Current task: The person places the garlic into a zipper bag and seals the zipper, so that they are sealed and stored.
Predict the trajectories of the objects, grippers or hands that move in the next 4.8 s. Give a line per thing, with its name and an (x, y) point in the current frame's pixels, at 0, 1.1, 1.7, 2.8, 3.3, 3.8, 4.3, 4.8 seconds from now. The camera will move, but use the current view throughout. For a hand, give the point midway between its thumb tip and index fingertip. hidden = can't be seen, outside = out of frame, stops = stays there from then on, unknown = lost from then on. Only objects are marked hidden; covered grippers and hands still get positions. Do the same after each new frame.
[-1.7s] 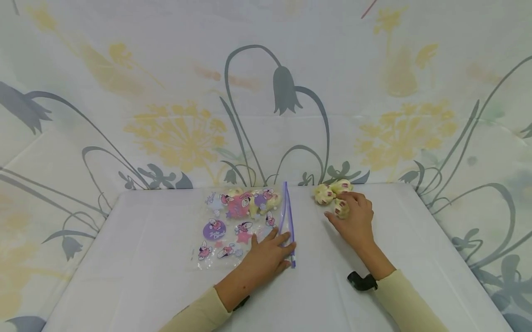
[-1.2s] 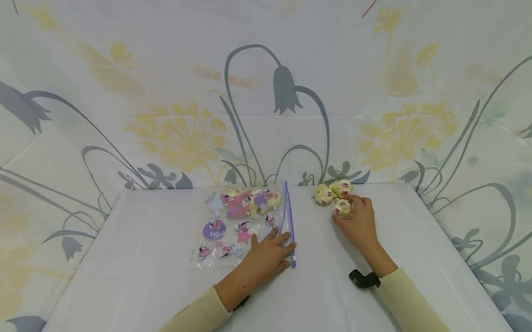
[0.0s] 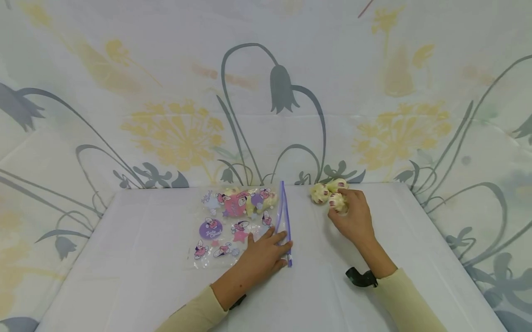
garlic bulb: (338, 202) (305, 206) (294, 207) (275, 200) (271, 200) stops
right hand: (337, 200) (306, 204) (293, 204) (285, 200) (282, 199) (285, 200) (297, 198) (315, 191)

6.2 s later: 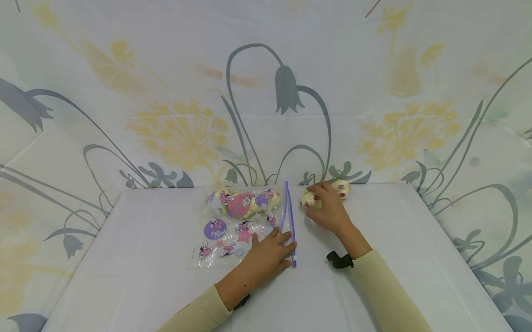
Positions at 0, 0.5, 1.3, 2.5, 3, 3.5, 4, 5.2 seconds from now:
garlic bulb: (309, 199) (295, 203) (288, 202) (272, 204) hidden hidden hidden hidden
right hand: (310, 198) (297, 201) (293, 200) (280, 204) (290, 202) (314, 193) (335, 183) (336, 192)

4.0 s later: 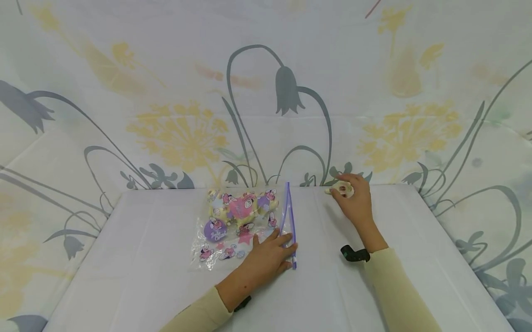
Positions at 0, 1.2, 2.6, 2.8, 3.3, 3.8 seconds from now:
garlic bulb: (343, 189) (335, 195) (294, 210) (290, 211) (285, 208) (281, 202)
right hand: (336, 184) (337, 193) (298, 208) (294, 208) (288, 206) (285, 200)

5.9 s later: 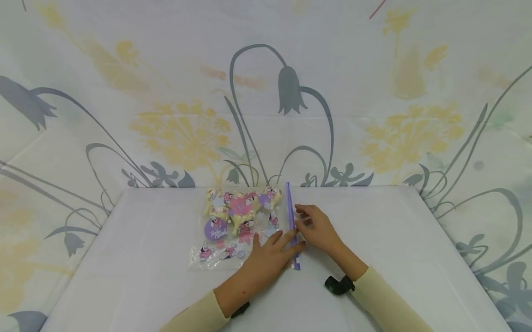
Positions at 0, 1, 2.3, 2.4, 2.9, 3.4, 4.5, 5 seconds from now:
left hand: (301, 251) (279, 268) (279, 272) (279, 272) (279, 272) (278, 271) (295, 268) (296, 265)
right hand: (298, 213) (306, 246) (302, 265) (302, 265) (300, 263) (297, 257) (292, 251) (293, 261)

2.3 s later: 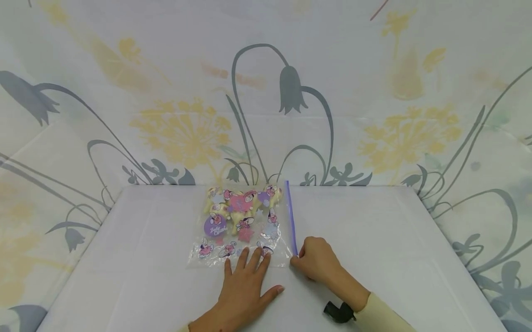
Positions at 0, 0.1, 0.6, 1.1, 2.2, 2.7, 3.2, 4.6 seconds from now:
left hand: (278, 269) (278, 269) (278, 270) (277, 269) (294, 266) (295, 263) (295, 264) (298, 268)
right hand: (301, 263) (301, 263) (299, 261) (295, 255) (291, 249) (292, 258) (293, 258) (293, 194)

